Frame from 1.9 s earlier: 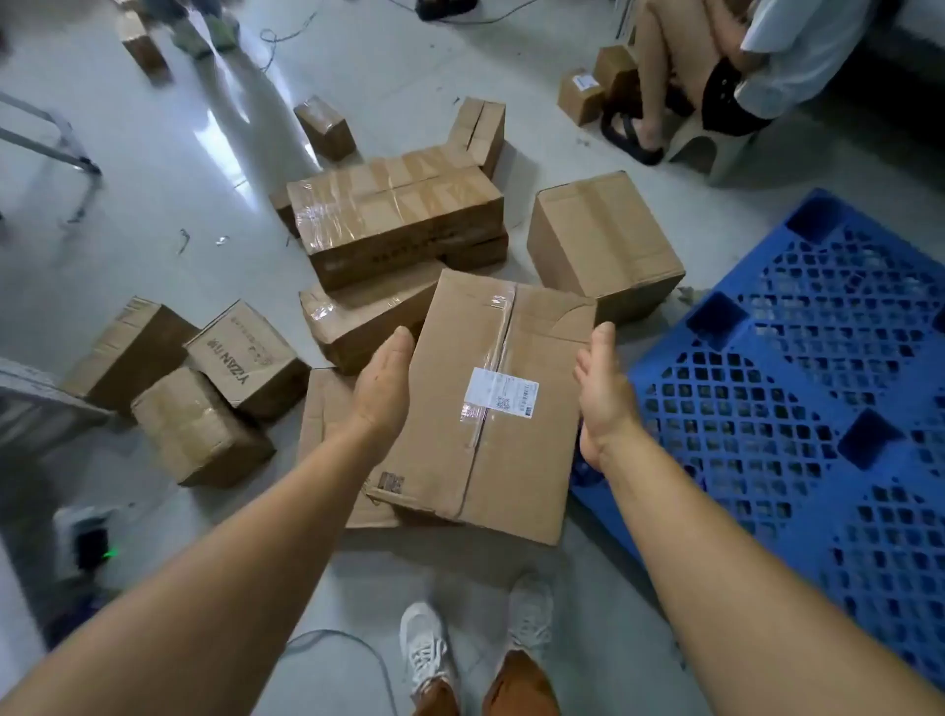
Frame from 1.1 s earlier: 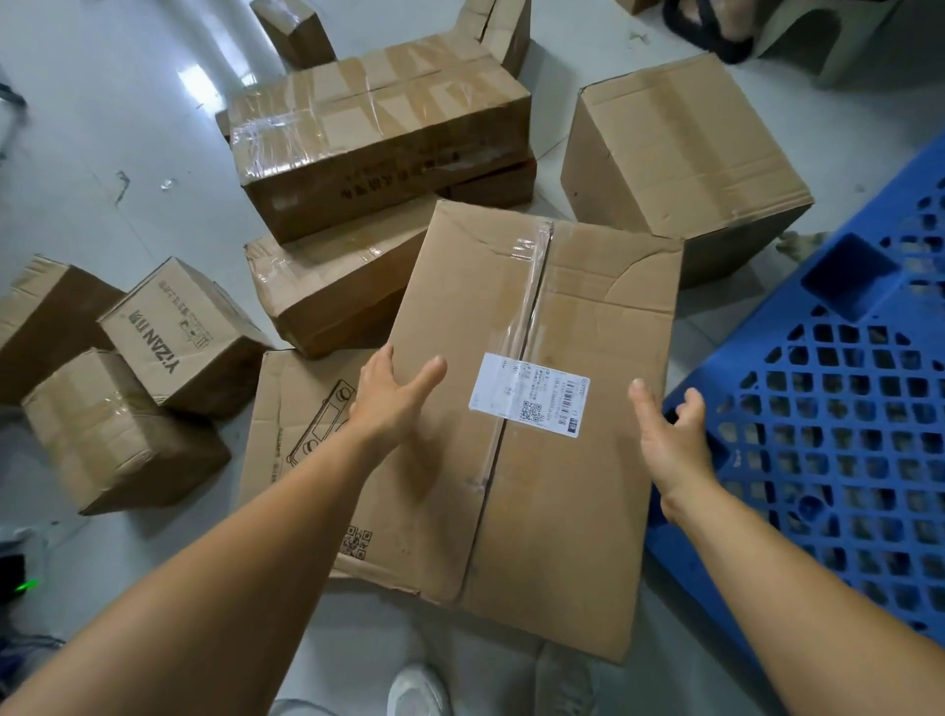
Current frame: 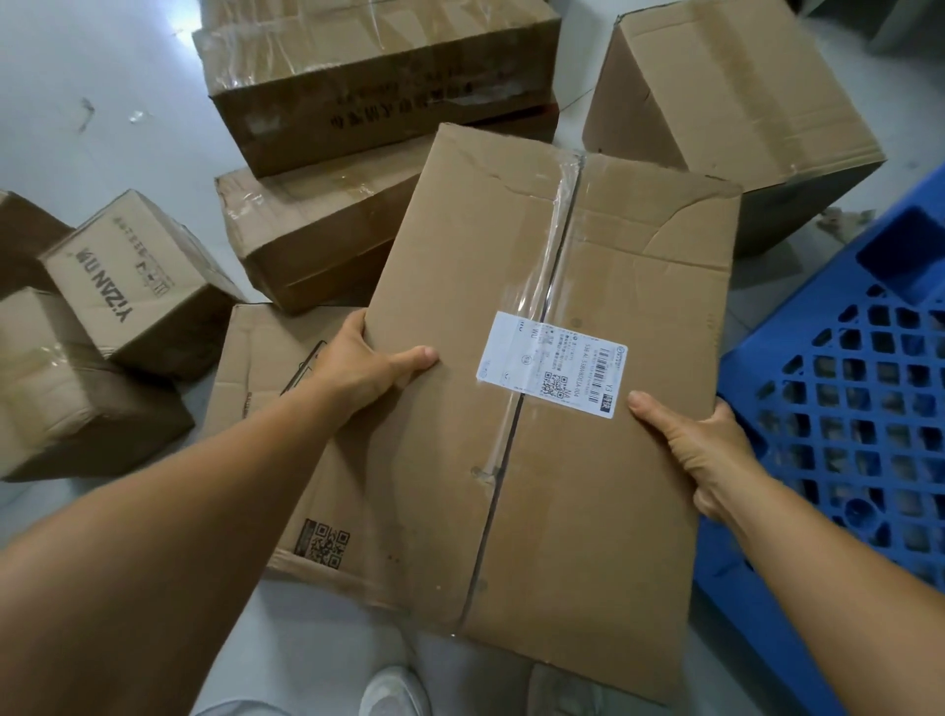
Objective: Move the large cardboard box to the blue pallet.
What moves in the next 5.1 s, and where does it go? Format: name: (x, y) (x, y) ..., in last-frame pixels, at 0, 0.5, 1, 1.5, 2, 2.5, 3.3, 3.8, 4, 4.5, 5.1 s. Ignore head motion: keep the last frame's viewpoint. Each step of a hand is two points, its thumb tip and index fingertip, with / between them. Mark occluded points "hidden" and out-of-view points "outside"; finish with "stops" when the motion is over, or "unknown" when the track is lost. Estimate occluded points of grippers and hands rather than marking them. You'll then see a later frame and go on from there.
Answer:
large cardboard box with white shipping label: (520, 391) (582, 395) outside hidden hidden hidden hidden hidden outside outside outside
left hand: (437, 348)/(381, 314) (455, 328)/(377, 282) (674, 271)/(470, 180) unknown
right hand: (626, 390)/(675, 389) (724, 399)/(785, 398) outside unknown

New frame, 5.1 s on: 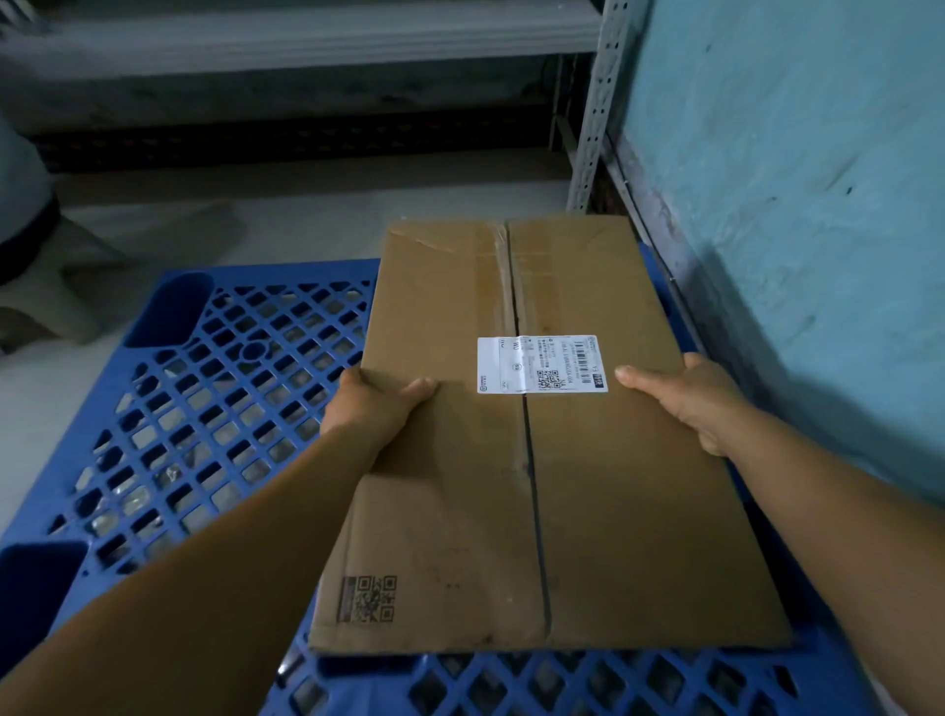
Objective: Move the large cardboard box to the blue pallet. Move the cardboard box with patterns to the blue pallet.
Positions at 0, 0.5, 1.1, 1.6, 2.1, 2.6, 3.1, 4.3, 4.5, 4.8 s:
left hand: (431, 374)/(358, 368) (403, 358)/(330, 340) outside unknown
right hand: (606, 368)/(662, 364) (589, 332)/(664, 314) outside/(104, 165) unknown

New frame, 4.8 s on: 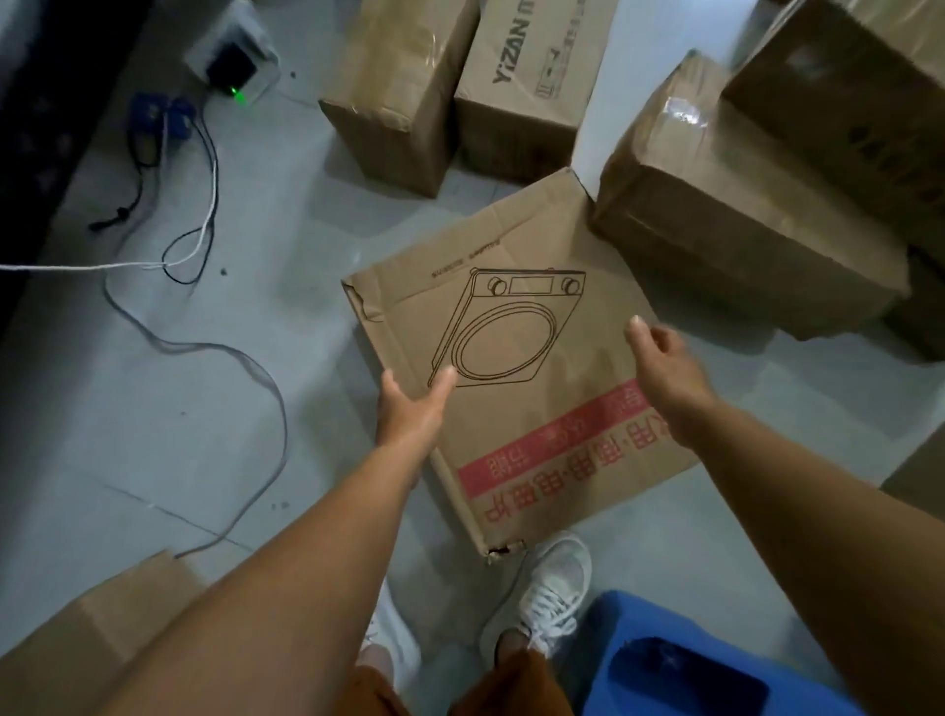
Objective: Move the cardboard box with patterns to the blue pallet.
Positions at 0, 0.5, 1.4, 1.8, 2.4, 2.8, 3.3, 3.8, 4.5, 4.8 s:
cardboard box with cooktop drawing and red print: (520, 362) (520, 362) (432, 374) (435, 374) (445, 355) (502, 325) (633, 384) (846, 695) outside outside
left hand: (458, 357)/(399, 363) (455, 390)/(381, 392) (356, 380)/(304, 385) (350, 384)/(315, 391) (323, 352)/(288, 353) (321, 284)/(265, 290) (376, 244)/(311, 227) (614, 418)/(487, 301) outside outside
right hand: (628, 309)/(642, 323) (595, 339)/(647, 315) (501, 349)/(552, 351) (502, 345)/(536, 348) (553, 315)/(587, 319) (681, 282)/(723, 302) outside outside outside outside

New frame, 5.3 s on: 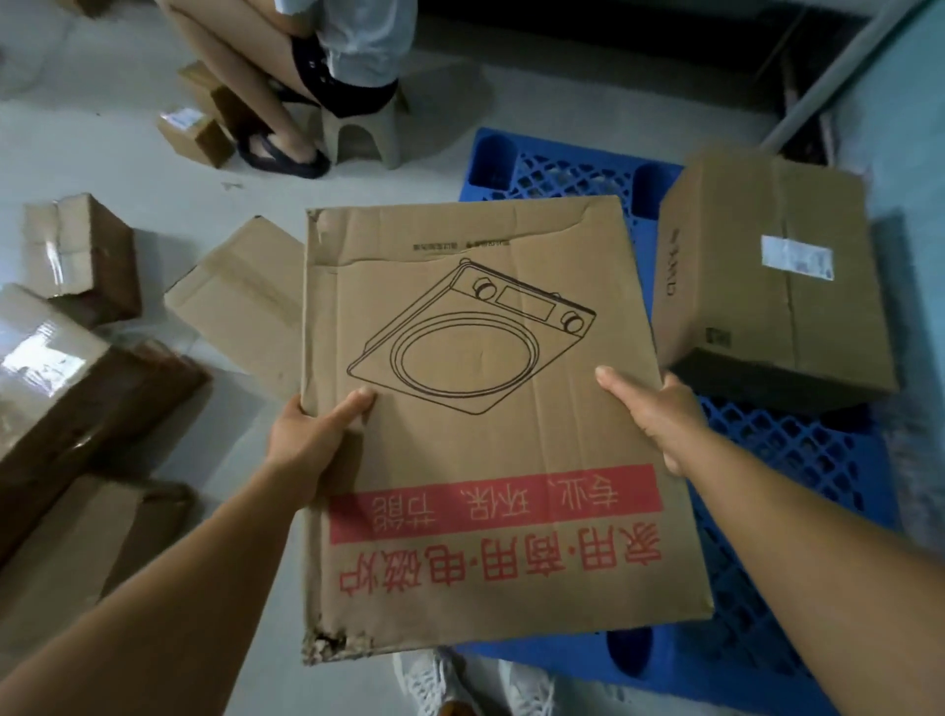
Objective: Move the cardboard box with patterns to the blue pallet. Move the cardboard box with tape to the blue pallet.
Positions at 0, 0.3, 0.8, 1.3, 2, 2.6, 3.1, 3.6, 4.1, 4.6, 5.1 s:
cardboard box with cooktop drawing and red print: (490, 416) (518, 381) (559, 321) (566, 326) (564, 336) (573, 319) (590, 277) (588, 266) (575, 257) stops
left hand: (368, 387)/(336, 399) (414, 331)/(372, 339) (479, 281)/(441, 291) (505, 290)/(473, 300) (543, 333)/(529, 294) (547, 412)/(578, 351) (562, 353)/(594, 306) (570, 340)/(588, 291) (498, 292)/(480, 271) (297, 324)/(280, 322) outside
right hand: (596, 364)/(643, 373) (629, 342)/(676, 365) (652, 300)/(692, 322) (632, 317)/(664, 328) (588, 347)/(615, 318) (565, 409)/(573, 336) (580, 351)/(597, 293) (580, 337)/(599, 282) (524, 280)/(543, 262) (345, 295)/(367, 285) (40, 372)/(108, 343)

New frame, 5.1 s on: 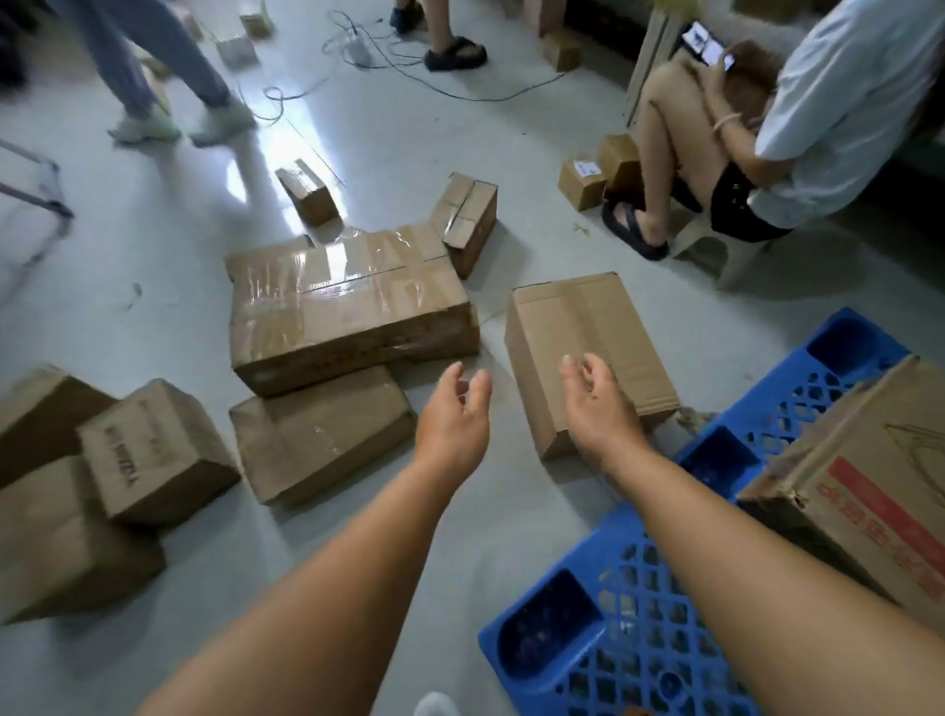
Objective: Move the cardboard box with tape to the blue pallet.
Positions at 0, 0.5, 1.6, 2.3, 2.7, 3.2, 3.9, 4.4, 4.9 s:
long cardboard box covered in tape strips: (351, 306) (351, 306) (351, 306) (354, 298) (355, 301) (350, 289) (341, 261) (359, 267) (434, 295)
left hand: (483, 367)/(457, 354) (293, 321)/(280, 320) (240, 250)/(225, 265) (263, 300)/(222, 309) (268, 296)/(226, 311) (256, 281)/(210, 297) (230, 241)/(180, 252) (243, 228)/(198, 233) (325, 230)/(286, 225)
right hand: (566, 353)/(582, 349) (395, 285)/(424, 287) (341, 205)/(367, 218) (405, 257)/(447, 246) (406, 256)/(443, 254) (403, 240)/(442, 241) (406, 213)/(460, 213) (423, 220)/(497, 235) (524, 270)/(599, 298)

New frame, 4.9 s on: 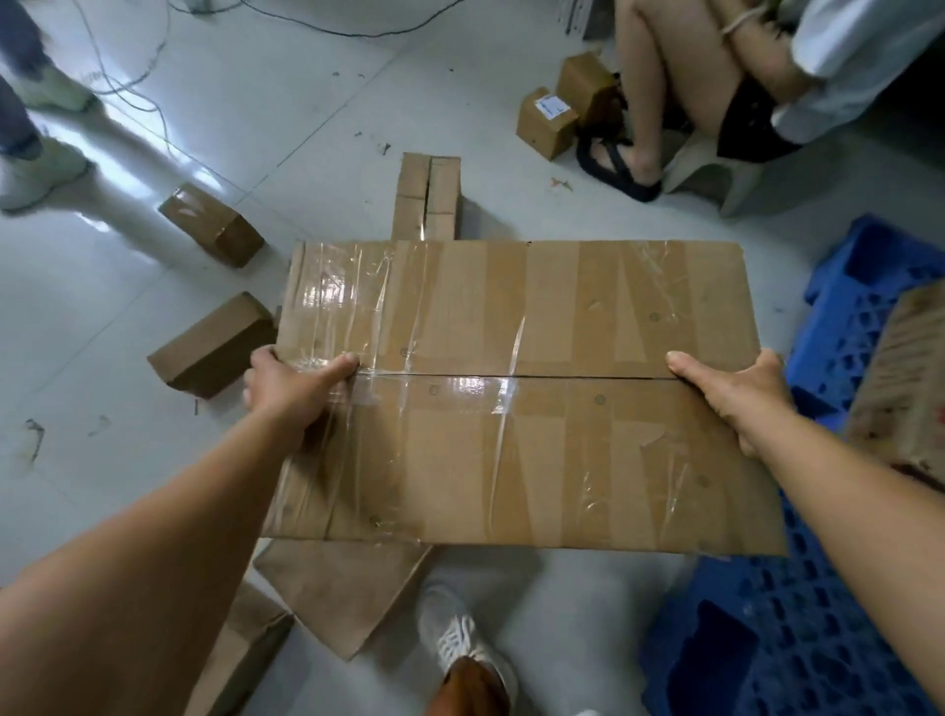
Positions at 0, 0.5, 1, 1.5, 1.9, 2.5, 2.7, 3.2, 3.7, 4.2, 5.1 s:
long cardboard box covered in tape strips: (520, 387) (708, 496) (865, 597) outside outside outside outside outside outside outside outside
left hand: (355, 354)/(280, 350) (549, 416)/(455, 384) (734, 478)/(618, 431) (884, 524)/(761, 454) outside/(841, 452) outside/(915, 595) outside/(913, 605) (929, 639)/(883, 582) (931, 683)/(911, 611) outside outside
right hand: (666, 347)/(754, 351) (925, 518)/outside outside outside outside outside outside outside outside outside outside

